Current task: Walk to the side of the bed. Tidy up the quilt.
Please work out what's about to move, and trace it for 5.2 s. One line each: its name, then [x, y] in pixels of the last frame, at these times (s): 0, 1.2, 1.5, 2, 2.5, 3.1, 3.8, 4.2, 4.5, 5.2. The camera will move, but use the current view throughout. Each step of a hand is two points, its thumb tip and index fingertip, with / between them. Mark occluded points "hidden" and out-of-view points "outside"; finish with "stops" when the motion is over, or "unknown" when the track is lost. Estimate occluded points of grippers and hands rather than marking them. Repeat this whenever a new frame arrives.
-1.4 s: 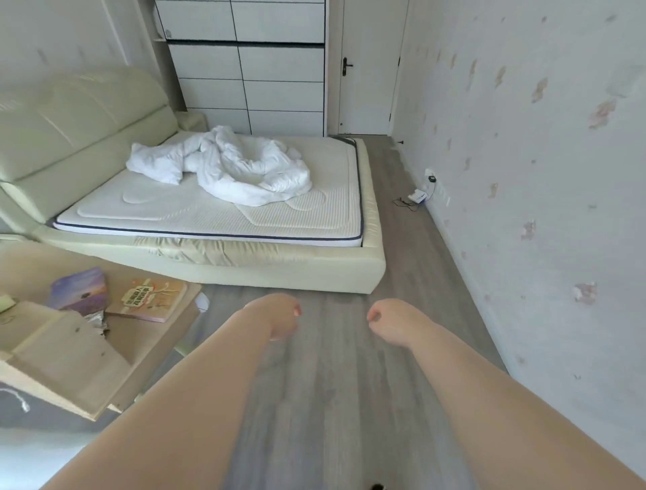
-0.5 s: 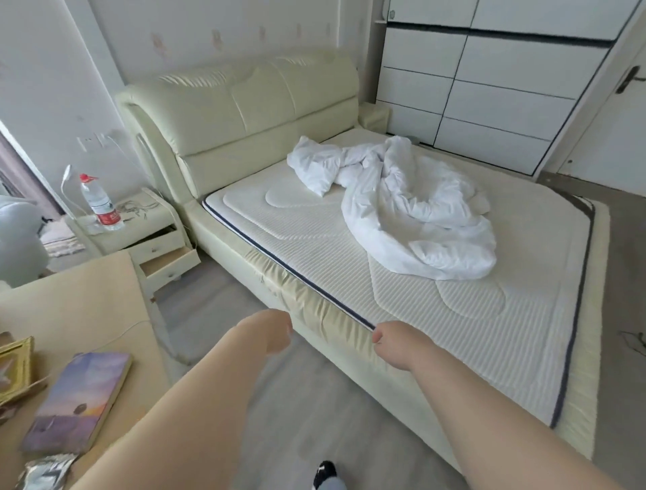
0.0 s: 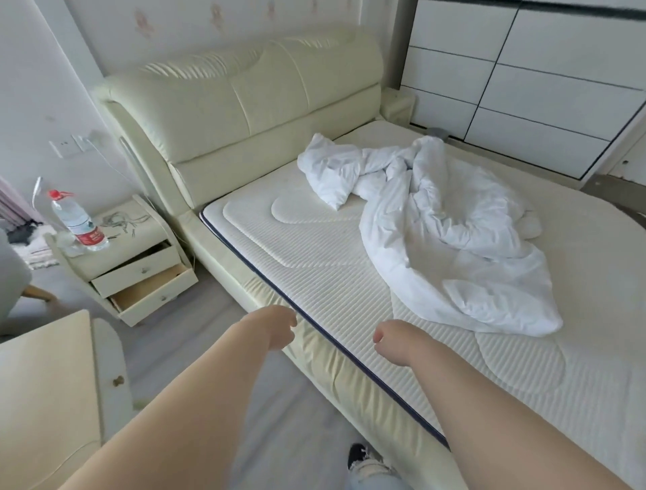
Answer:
white quilt: [429, 222] [429, 222] [429, 222] [413, 218] [408, 208] [413, 208] [412, 205] [407, 210] [405, 212] [386, 207]
left hand: [287, 328]/[296, 319] [308, 198]/[314, 202] [329, 215]/[335, 219] [336, 233]/[340, 238] [379, 208]/[373, 220] [375, 216]/[371, 228] [357, 191]/[355, 204] [367, 211]/[366, 217] [353, 207]/[353, 212] [321, 190]/[322, 194]
right hand: [384, 345]/[386, 355] [355, 228]/[360, 231] [376, 238]/[390, 232] [387, 248]/[385, 251] [395, 220]/[395, 218] [403, 219]/[405, 215] [366, 213]/[359, 209] [384, 246]/[383, 242] [344, 198]/[350, 198] [325, 223]/[316, 220]

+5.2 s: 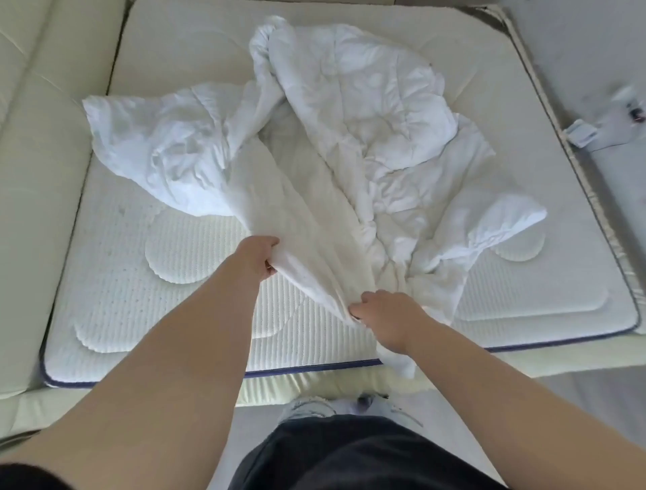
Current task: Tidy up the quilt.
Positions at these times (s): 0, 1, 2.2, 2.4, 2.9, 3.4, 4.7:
white quilt: [328, 172] [359, 187] [234, 206] [186, 217] [146, 226] [85, 252] [103, 317]
left hand: [283, 243]/[280, 242] [286, 245]/[293, 254] [140, 292]/[132, 284] [43, 281]/[77, 286] outside outside [69, 379]/[67, 380]
right hand: [383, 315]/[362, 319] [365, 286]/[340, 284] [286, 310]/[273, 319] [223, 326]/[220, 329] [129, 334]/[136, 335] [82, 303]/[74, 293] [71, 238]/[72, 232]

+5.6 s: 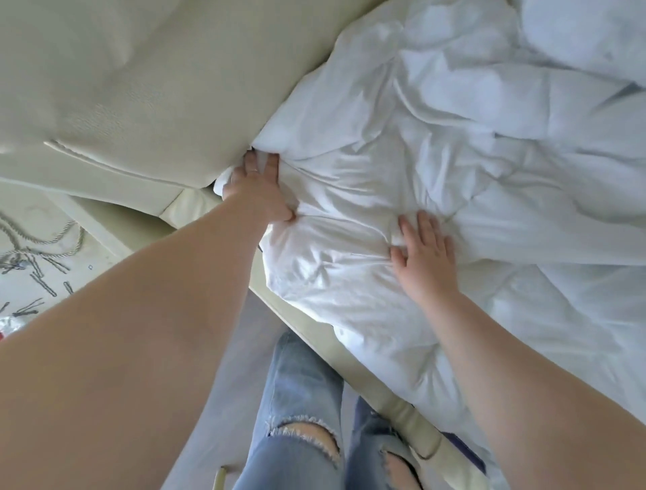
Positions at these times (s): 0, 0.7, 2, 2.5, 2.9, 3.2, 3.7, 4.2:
white quilt: [474, 182] [623, 313] [606, 354] outside outside outside outside outside
left hand: [292, 215]/[269, 147] [459, 406]/[475, 372] outside/[537, 472] outside outside outside outside outside
right hand: [396, 249]/[405, 218] [515, 412]/[511, 377] outside outside outside outside outside outside

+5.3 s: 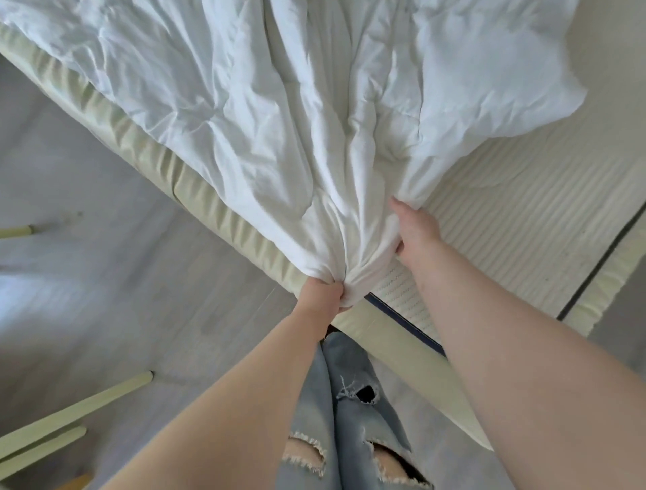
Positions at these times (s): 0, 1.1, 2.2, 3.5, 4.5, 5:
white quilt: [313, 91] [436, 171] [523, 118] [451, 173] [483, 114] [506, 138]
left hand: [337, 290]/[340, 276] [445, 311]/[439, 307] [483, 295]/[476, 288] [492, 414]/[462, 429] [557, 233]/[523, 228] [606, 255]/[607, 242]
right hand: [388, 199]/[391, 206] [530, 354]/[519, 349] [609, 180]/[597, 178] [556, 386]/[564, 375] [620, 157]/[592, 153] [584, 142]/[557, 147]

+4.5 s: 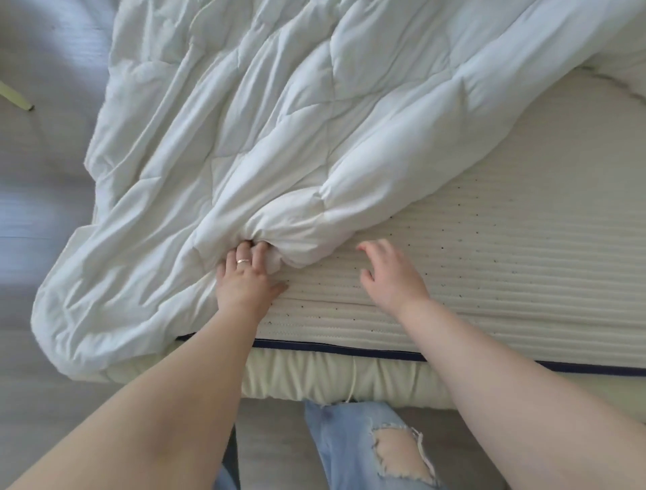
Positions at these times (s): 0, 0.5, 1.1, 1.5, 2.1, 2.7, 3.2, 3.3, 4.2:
white quilt: [313, 121] [285, 135] [324, 155] [337, 158] [454, 149] [436, 137] [461, 155] [463, 164] [504, 160]
left hand: [281, 281]/[261, 244] [269, 320]/[289, 319] [282, 356]/[293, 331] [307, 368]/[304, 353] [540, 319]/[530, 268] [445, 246]/[458, 237] [493, 281]/[485, 263] [522, 322]/[514, 278] [517, 374]/[525, 359]
right hand: [367, 269]/[360, 249] [357, 229]/[346, 217] [383, 348]/[380, 346] [381, 380]/[379, 358] [576, 321]/[567, 317] [545, 237]/[537, 231] [596, 231]/[590, 231] [631, 275]/[624, 283] [640, 325]/[625, 299]

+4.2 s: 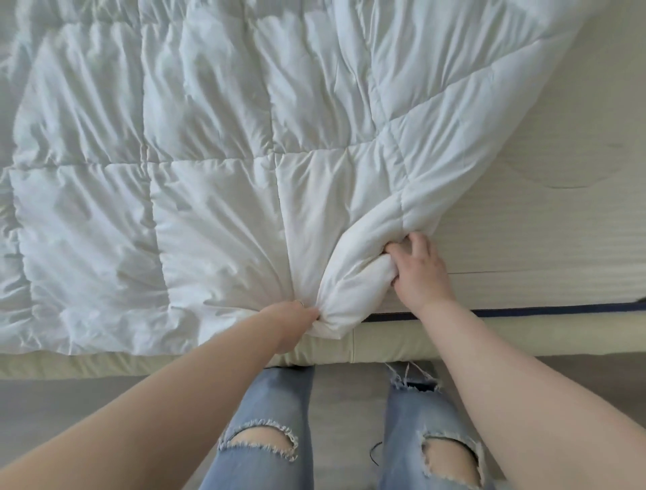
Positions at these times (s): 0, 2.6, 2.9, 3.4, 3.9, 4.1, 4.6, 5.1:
white quilt: [252, 131] [457, 103] [420, 124] [548, 127] [579, 152] [594, 148] outside outside
left hand: [290, 331]/[313, 316] [422, 258]/[397, 215] [416, 266]/[400, 234] [617, 264]/[606, 231] [637, 264]/[627, 228] [630, 269]/[621, 264] outside outside
right hand: [399, 274]/[391, 252] outside outside outside outside outside outside outside

